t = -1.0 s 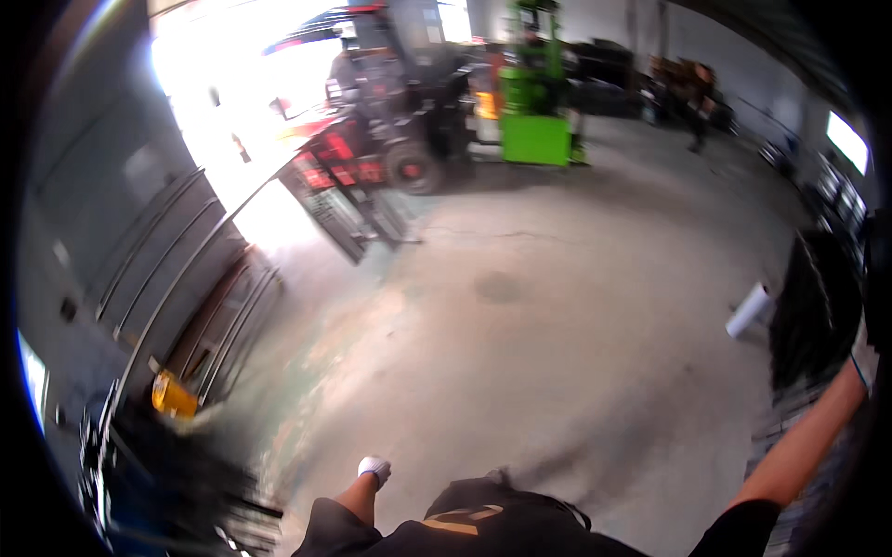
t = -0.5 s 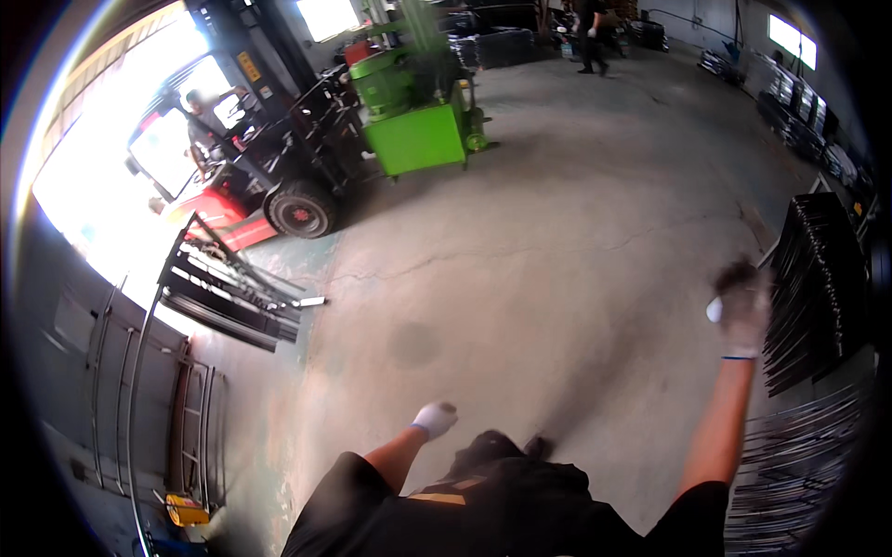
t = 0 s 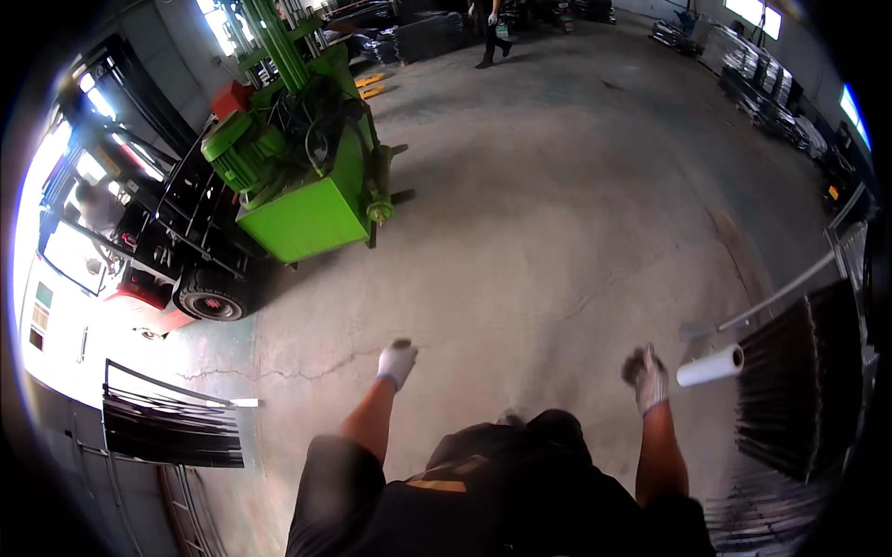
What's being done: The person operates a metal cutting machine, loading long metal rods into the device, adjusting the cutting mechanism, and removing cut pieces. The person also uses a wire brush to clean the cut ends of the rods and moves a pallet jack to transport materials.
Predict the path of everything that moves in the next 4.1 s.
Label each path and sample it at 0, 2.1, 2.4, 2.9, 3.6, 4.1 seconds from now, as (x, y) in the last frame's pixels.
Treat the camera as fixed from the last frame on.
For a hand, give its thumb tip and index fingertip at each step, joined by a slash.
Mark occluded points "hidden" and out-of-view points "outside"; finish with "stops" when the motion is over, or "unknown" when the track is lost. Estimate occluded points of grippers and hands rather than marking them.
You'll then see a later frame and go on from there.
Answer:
yellow pallet jack: (368, 86) (368, 86) (368, 86) (368, 86) (288, 76) (287, 71)
left hand: (421, 352)/(422, 351) (357, 61)/(355, 63) (323, 80)/(320, 83) (272, 89)/(270, 90) (266, 73)/(267, 68) (279, 62)/(279, 61)
right hand: (654, 355)/(641, 363) (448, 80)/(456, 82) (357, 54)/(358, 56) (305, 73)/(305, 73) (261, 74)/(263, 74) (268, 70)/(271, 69)

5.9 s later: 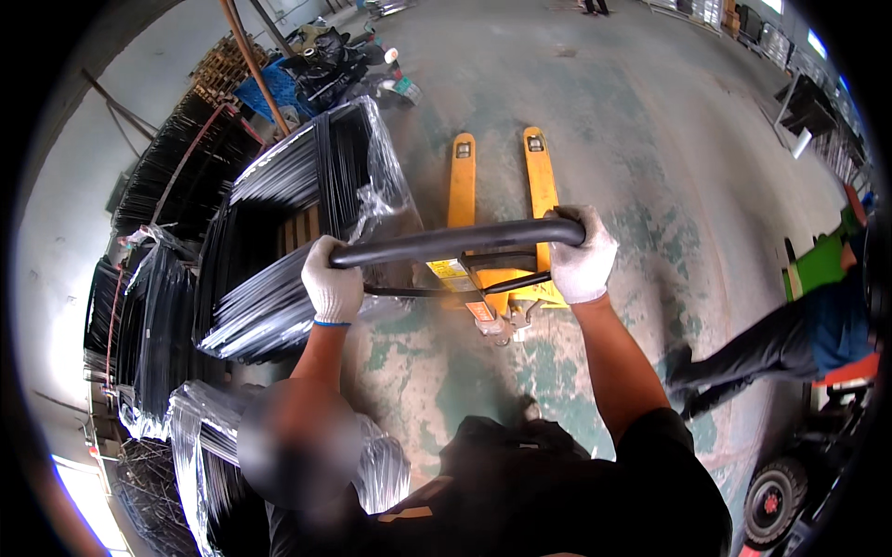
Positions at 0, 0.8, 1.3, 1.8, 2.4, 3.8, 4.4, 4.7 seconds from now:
yellow pallet jack: (505, 273) (496, 56) (511, 14) outside outside outside outside outside
left hand: (346, 258)/(347, 251) (428, 49)/(425, 46) (462, 9)/(463, 7) outside outside outside outside outside
right hand: (556, 220)/(564, 211) (528, 40)/(532, 35) (543, 3)/outside outside outside outside outside outside

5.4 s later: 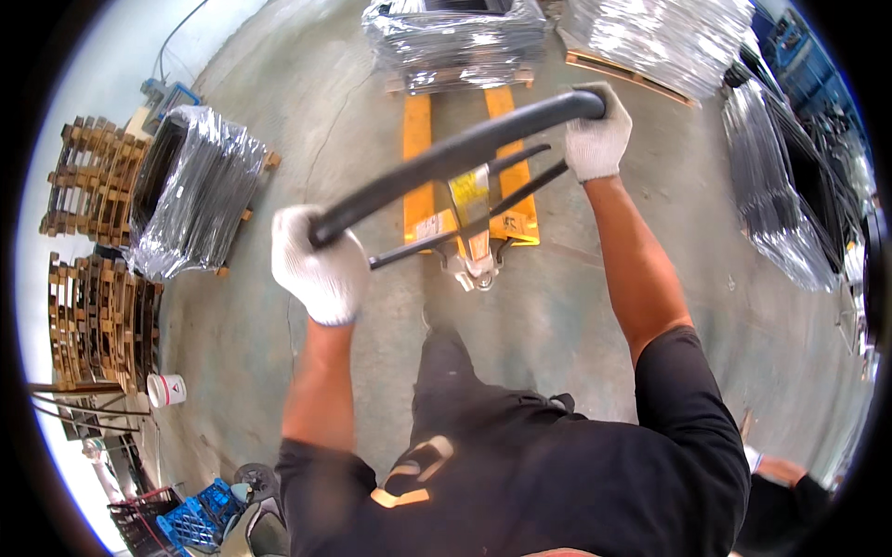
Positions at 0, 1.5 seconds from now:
yellow pallet jack: (470, 206) (339, 58)
left hand: (318, 222)/(321, 221) (269, 77)/(264, 74)
right hand: (564, 99)/(570, 93) (390, 76)/(392, 65)

